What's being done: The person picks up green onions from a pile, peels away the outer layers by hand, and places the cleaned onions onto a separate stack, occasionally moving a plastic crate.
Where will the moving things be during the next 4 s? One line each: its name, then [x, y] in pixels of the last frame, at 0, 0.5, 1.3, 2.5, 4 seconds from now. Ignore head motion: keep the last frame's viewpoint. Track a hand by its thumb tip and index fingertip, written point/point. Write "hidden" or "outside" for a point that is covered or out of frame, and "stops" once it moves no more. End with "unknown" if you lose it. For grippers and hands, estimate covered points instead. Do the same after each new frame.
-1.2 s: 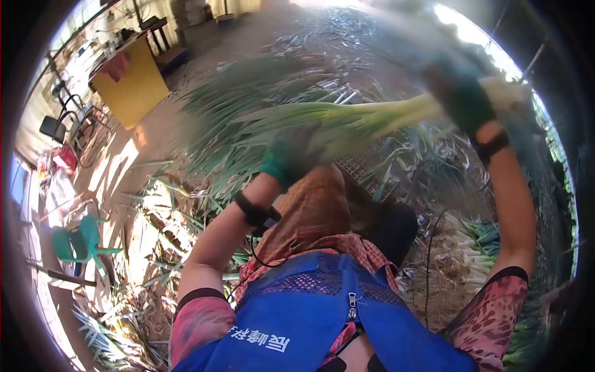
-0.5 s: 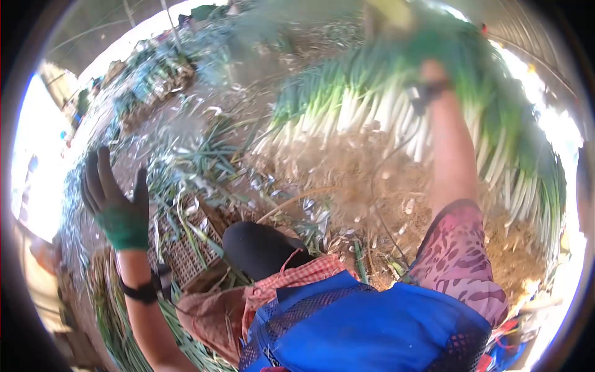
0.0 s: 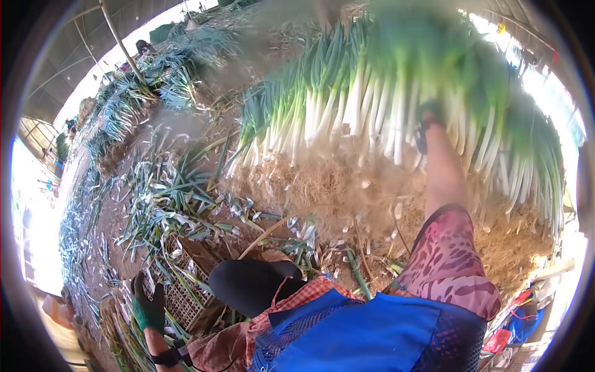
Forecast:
bunch of peeled green onions: [428, 79] [418, 93] hidden hidden hidden
bunch of unpeeled green onions: hidden hidden hidden [138, 347] [147, 319]
single green onion: hidden hidden [153, 325] [157, 313] hidden
left hand: [155, 287]/[140, 274] [162, 312]/[150, 304] outside [142, 343]/[137, 346] [148, 323]/[150, 323]
right hand: [414, 103]/[417, 96] [404, 104]/[410, 101] outside [154, 329]/[152, 325] [154, 319]/[155, 323]

